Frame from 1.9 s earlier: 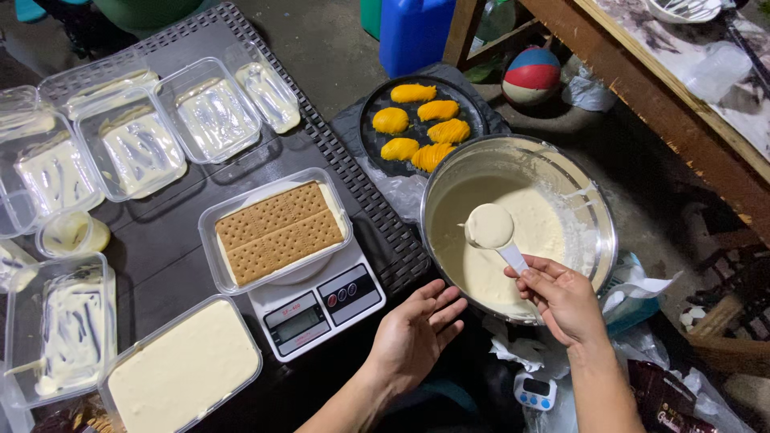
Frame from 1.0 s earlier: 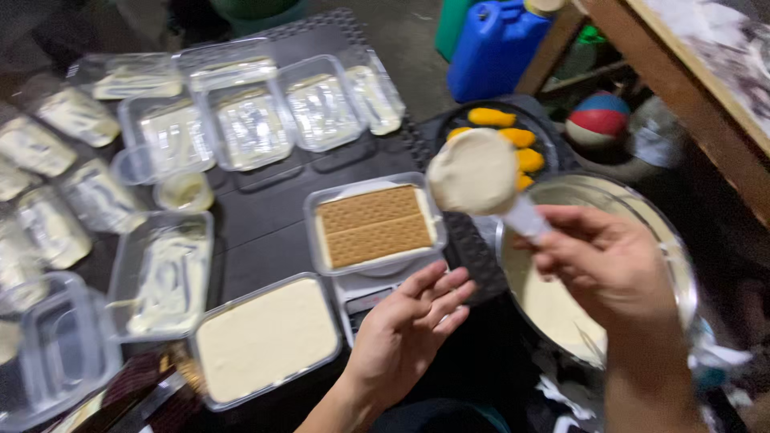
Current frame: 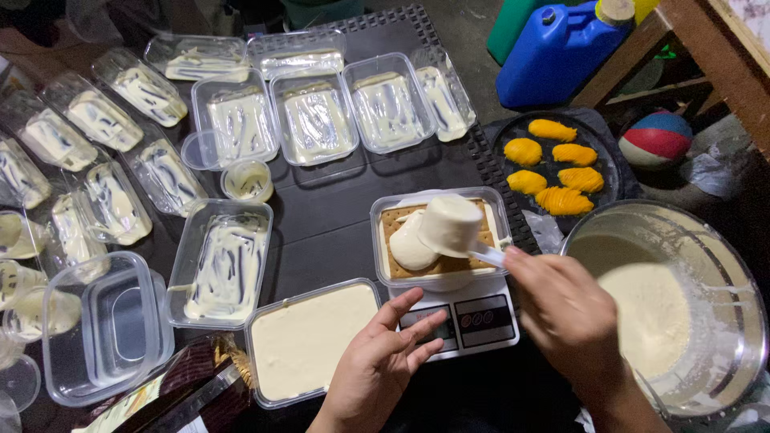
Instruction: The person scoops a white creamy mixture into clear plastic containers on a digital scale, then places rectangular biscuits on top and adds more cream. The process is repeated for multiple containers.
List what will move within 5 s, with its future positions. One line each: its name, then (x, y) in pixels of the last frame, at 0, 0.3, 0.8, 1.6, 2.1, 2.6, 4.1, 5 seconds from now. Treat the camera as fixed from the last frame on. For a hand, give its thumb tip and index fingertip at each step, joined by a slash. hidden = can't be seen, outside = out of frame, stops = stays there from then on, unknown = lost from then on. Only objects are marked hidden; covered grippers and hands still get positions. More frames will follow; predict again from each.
white plastic measuring scoop: (455, 229) (468, 221) (486, 216) (468, 224) (463, 215) (466, 223) (486, 204) (484, 203)
left hand: (409, 327)/(422, 293) (412, 329)/(426, 294) (410, 327)/(425, 293) (394, 324)/(396, 287) (355, 314)/(341, 280) (368, 320)/(357, 290) (378, 324)/(374, 288) (449, 319)/(464, 286)
right hand: (526, 287)/(511, 250) (533, 271)/(522, 245) (550, 273)/(549, 251) (507, 259)/(512, 238) (528, 281)/(519, 265) (529, 285)/(518, 274) (542, 273)/(541, 269) (554, 237)/(543, 236)

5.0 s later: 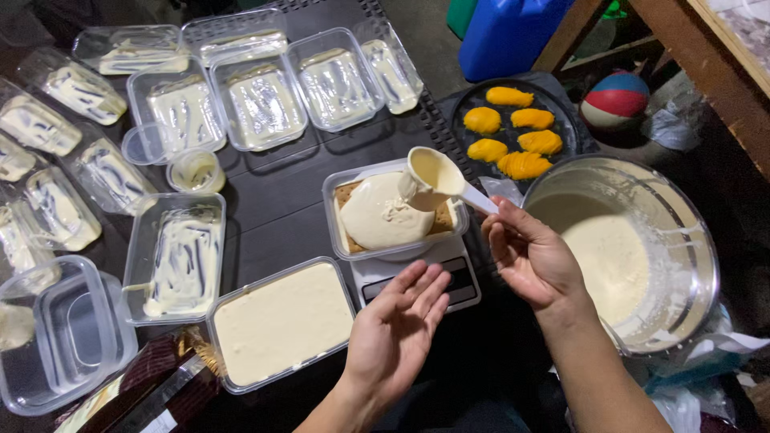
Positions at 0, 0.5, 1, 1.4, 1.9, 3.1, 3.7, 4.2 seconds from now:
white plastic measuring scoop: (440, 177) (573, 220) (529, 255) (542, 242) (617, 194) (404, 217) (416, 201) (425, 200)
left hand: (410, 293)/(426, 261) (496, 288)/(503, 252) (488, 281)/(489, 249) (498, 289)/(496, 260) (503, 270)/(507, 247) (317, 323)/(312, 287) (317, 315)/(309, 281) (321, 312)/(314, 277)
right hand: (509, 204)/(499, 204) (609, 240)/(608, 234) (550, 262)/(546, 257) (596, 267)/(585, 260) (682, 246)/(676, 237) (473, 275)/(451, 258) (483, 258)/(473, 251) (489, 262)/(484, 259)

